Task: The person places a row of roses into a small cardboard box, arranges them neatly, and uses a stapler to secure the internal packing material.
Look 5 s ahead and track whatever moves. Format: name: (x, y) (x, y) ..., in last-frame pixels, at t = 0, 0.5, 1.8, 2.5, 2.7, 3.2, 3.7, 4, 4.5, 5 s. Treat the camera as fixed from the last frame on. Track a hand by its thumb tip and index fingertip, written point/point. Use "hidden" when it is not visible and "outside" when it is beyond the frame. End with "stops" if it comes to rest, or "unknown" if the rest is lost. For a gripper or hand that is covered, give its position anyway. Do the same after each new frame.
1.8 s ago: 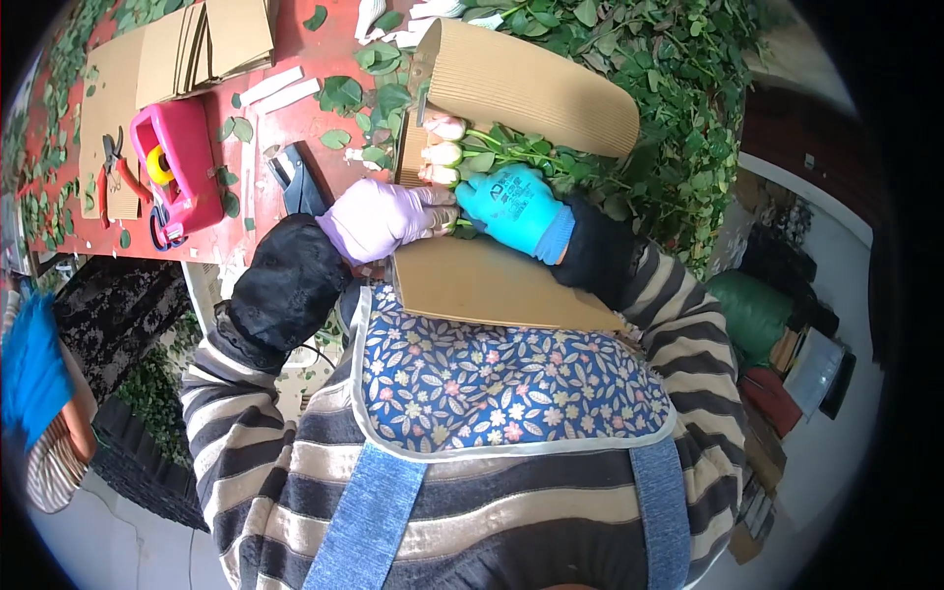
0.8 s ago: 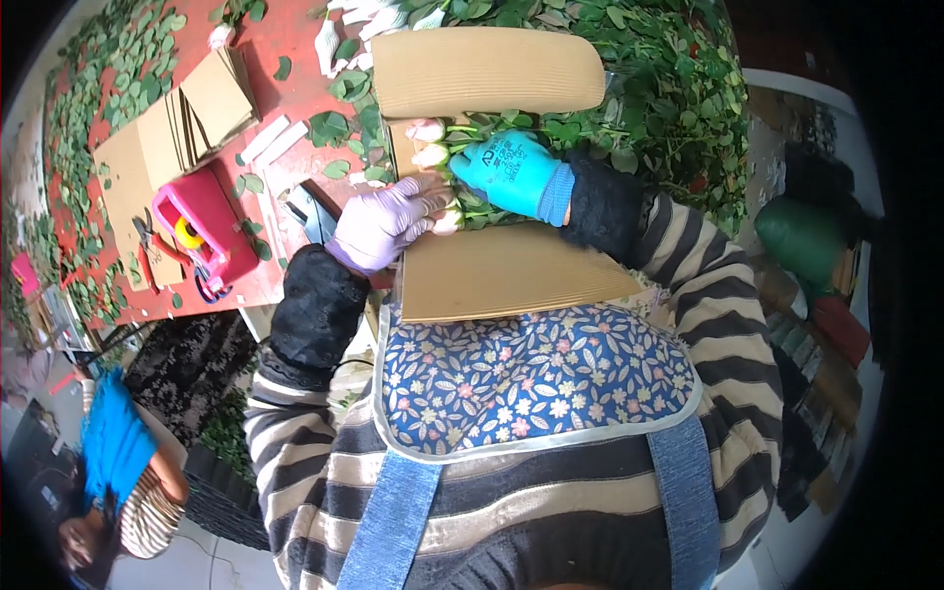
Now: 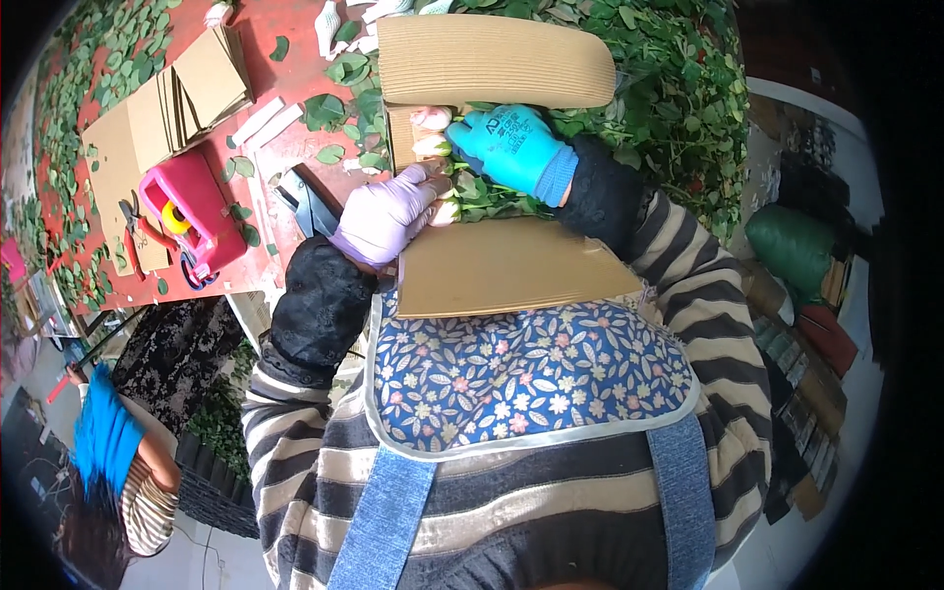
row of pink roses: (466, 165) (466, 162) (458, 163) (456, 169) (456, 166) (495, 155) (479, 152) (469, 155) stops
left hand: (427, 205)/(446, 181) (436, 196)/(449, 173) (418, 190)/(433, 171) (406, 149)/(419, 130) (361, 166)/(373, 147) (362, 190)/(372, 169) (416, 155)/(418, 134) (441, 139)/(426, 124) (433, 130)/(428, 114) (433, 135)/(428, 120)
right hand: (474, 149)/(465, 135) (480, 137)/(465, 114) (464, 125)/(453, 108) (460, 134)/(442, 103) (467, 134)/(448, 105) (511, 132)/(492, 95) (479, 121)/(479, 103) (463, 121)/(465, 97) (465, 124)/(458, 97) (488, 147)/(487, 140)

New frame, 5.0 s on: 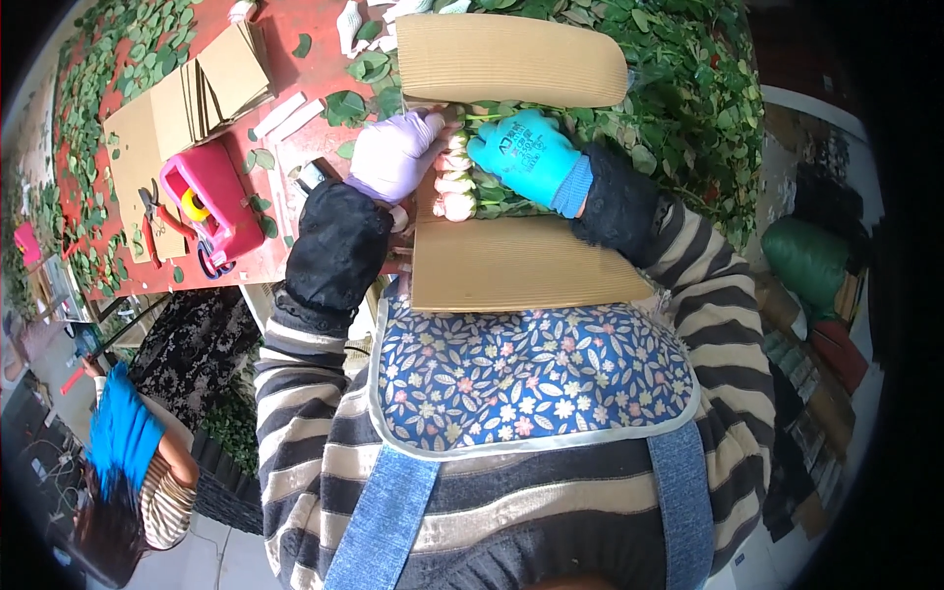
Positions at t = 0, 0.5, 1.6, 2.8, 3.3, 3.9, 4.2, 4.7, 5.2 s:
row of pink roses: (475, 162) (474, 163) (479, 156) (472, 165) (463, 172) (460, 176) stops
left hand: (443, 142)/(439, 128) (449, 169)/(453, 156) (449, 204)/(447, 170) (438, 211)/(443, 178) (435, 214)/(435, 182) (433, 220)/(448, 165) (436, 221)/(449, 143) stops
right hand: (498, 156)/(497, 149) (495, 177)/(494, 171) (518, 204)/(514, 192) (491, 140)/(470, 108) (484, 140)/(467, 112) (479, 141)/(462, 115) (470, 142)/(451, 117) (506, 172)/(483, 139) (534, 160)/(517, 130)

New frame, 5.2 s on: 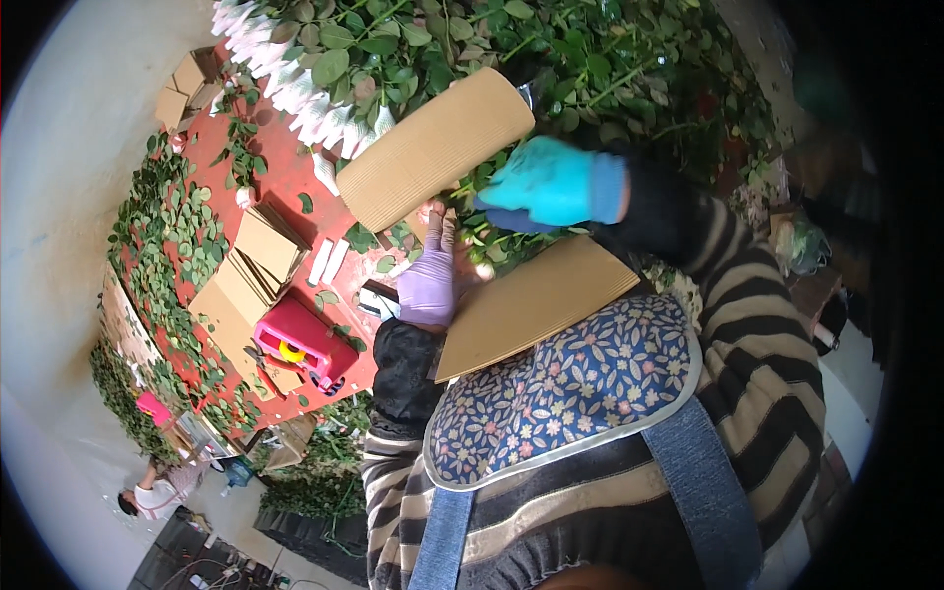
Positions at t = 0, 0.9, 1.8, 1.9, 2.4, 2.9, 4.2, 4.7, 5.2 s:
corrugated cardboard wrapping sheet: (435, 147) (476, 226) (476, 225) (472, 220) (476, 222) (506, 249) (488, 220) (488, 226) (476, 216)
small cardboard divider: hidden hidden hidden (261, 247) (253, 235) (406, 248) (459, 219) (455, 224) (441, 211)
left hand: (474, 278)/(446, 213) (445, 265)/(442, 220) (365, 248)/(346, 245) (309, 235)/(272, 249) (280, 247)/(236, 261) (404, 269)/(400, 238) (471, 252)/(445, 247) (461, 246)/(429, 233) (452, 243)/(411, 193)
right hand: (507, 199)/(477, 184) (434, 231)/(416, 217) (482, 242)/(452, 214) (484, 242)/(452, 213) (482, 246)/(450, 218) (486, 231)/(449, 211) (481, 239)/(436, 208) (480, 241)/(439, 209) (482, 291)/(441, 269)

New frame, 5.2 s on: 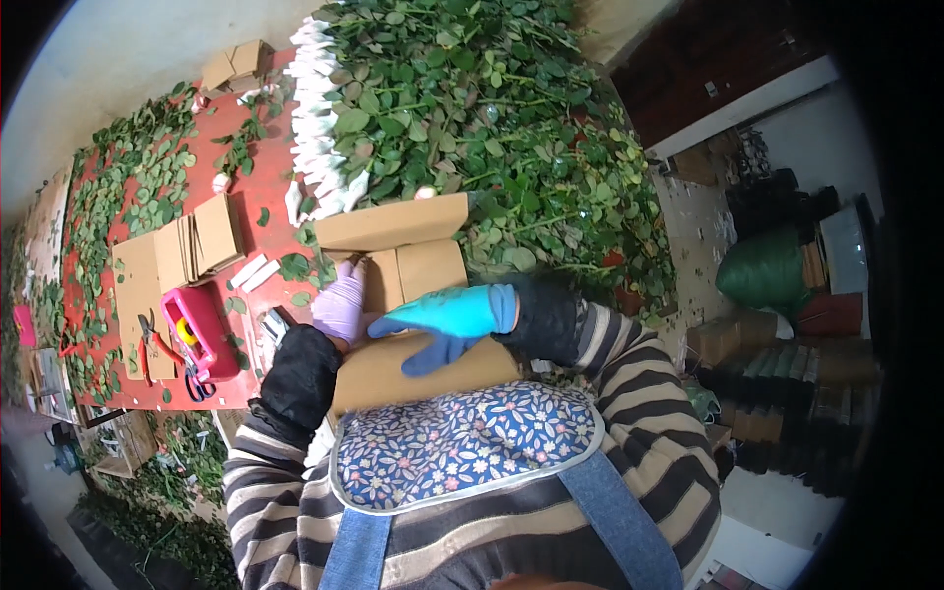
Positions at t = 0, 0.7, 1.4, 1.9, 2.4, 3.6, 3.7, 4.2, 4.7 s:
corrugated cardboard wrapping sheet: (413, 295) (429, 316) stops
small cardboard divider: (378, 283) (389, 296) (404, 319) (405, 323) (409, 318) (405, 323) (403, 322) (402, 323) (404, 335)
bunch of four pink roses: hidden hidden (383, 132) (386, 166) outside (574, 137) (606, 106) outside outside
white mesh bud sleeve: hidden hidden hidden hidden hidden (539, 100) (583, 56) outside outside
white mesh bud sleeve: hidden hidden hidden hidden hidden (546, 168) (581, 125) outside (386, 10)
left hand: (375, 315)/(359, 256) (382, 297)/(371, 267) (402, 352)/(383, 290) (403, 353)/(385, 297) (405, 353)/(387, 293) (397, 358)/(377, 294) (395, 358)/(378, 295) (398, 356)/(383, 297) (403, 366)/(385, 309)
right hand: (403, 357)/(370, 326) (377, 111)/(369, 97) (410, 107)/(394, 90) (416, 163)/(384, 132) outside (592, 156)/(569, 132) (623, 129)/(605, 102) outside outside

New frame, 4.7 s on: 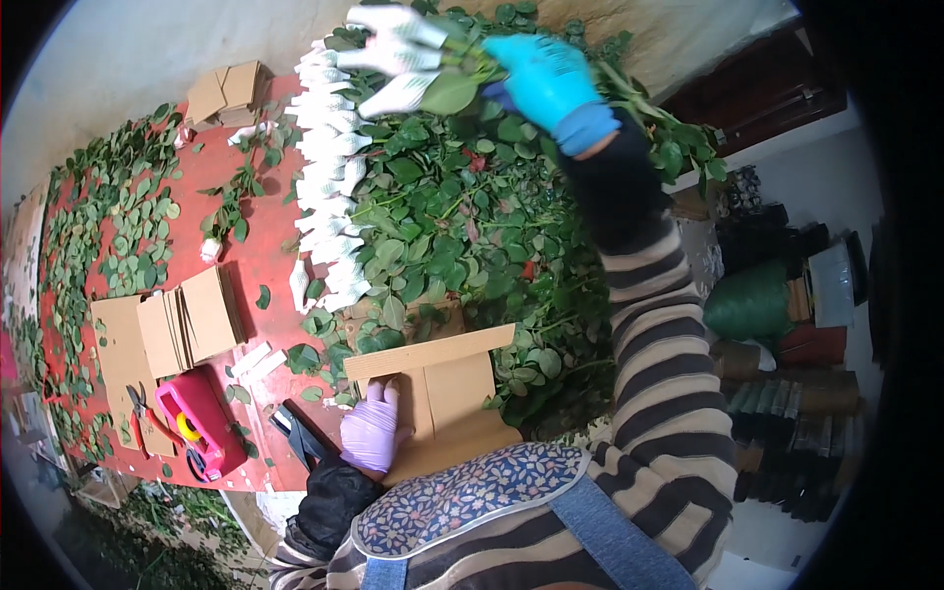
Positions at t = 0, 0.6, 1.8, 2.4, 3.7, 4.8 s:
bunch of four pink roses: (454, 65) (484, 270) (455, 255) (592, 182) (526, 172) (530, 203)
white mesh bud sleeve: (398, 22) (437, 252) (405, 230) (570, 109) (498, 119) (526, 153)
white mesh bud sleeve: (398, 94) (458, 303) (426, 292) (558, 207) (502, 171) (486, 233)
left hand: (408, 433)/(390, 383) (406, 434)/(387, 389) (393, 417)/(383, 379) (381, 252)/(388, 229) (379, 264)/(380, 242) (305, 286)/(301, 242)
right hand: (501, 75)/(489, 52) (509, 270)/(504, 253) (488, 270)/(470, 240) (580, 217)/(573, 183) (528, 205)/(515, 166) (552, 214)/(551, 180)

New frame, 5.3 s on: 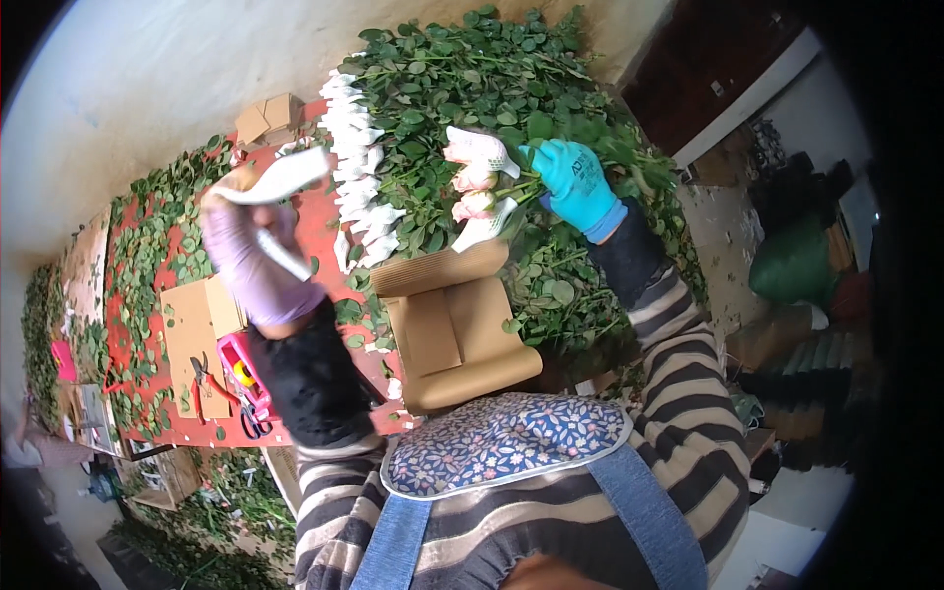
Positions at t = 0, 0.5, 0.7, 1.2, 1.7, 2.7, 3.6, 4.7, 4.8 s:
bunch of four pink roses: (516, 180) (510, 185) (501, 183) (521, 179) (535, 276) (478, 339) (470, 351) (472, 332) (469, 325)
white mesh bud sleeve: (283, 254) (309, 248) (315, 318) hidden hidden hidden hidden hidden hidden
white mesh bud sleeve: (280, 177) (294, 239) (384, 305) hidden hidden hidden hidden hidden hidden
white mesh bud sleeve: (484, 149) (304, 195) (367, 268) hidden hidden hidden hidden hidden hidden
white mesh bud sleeve: (484, 226) (483, 224) (472, 220) (357, 265) hidden hidden hidden hidden hidden
left hand: (248, 181)/(290, 173) (282, 197)/(299, 186) (388, 246)/(385, 228) (342, 307)/(346, 312) (347, 440)/(339, 419) (441, 377)/(439, 368) (417, 359)/(430, 326) (439, 355)/(440, 336) (438, 353)/(438, 333)
right hand: (543, 186)/(518, 152) (543, 191)/(522, 162) (543, 195)/(525, 160) (548, 196)/(540, 166) (569, 280)/(542, 257) (513, 348)/(491, 326) (511, 350)/(479, 332) (504, 326)/(484, 302) (506, 315)/(486, 290)

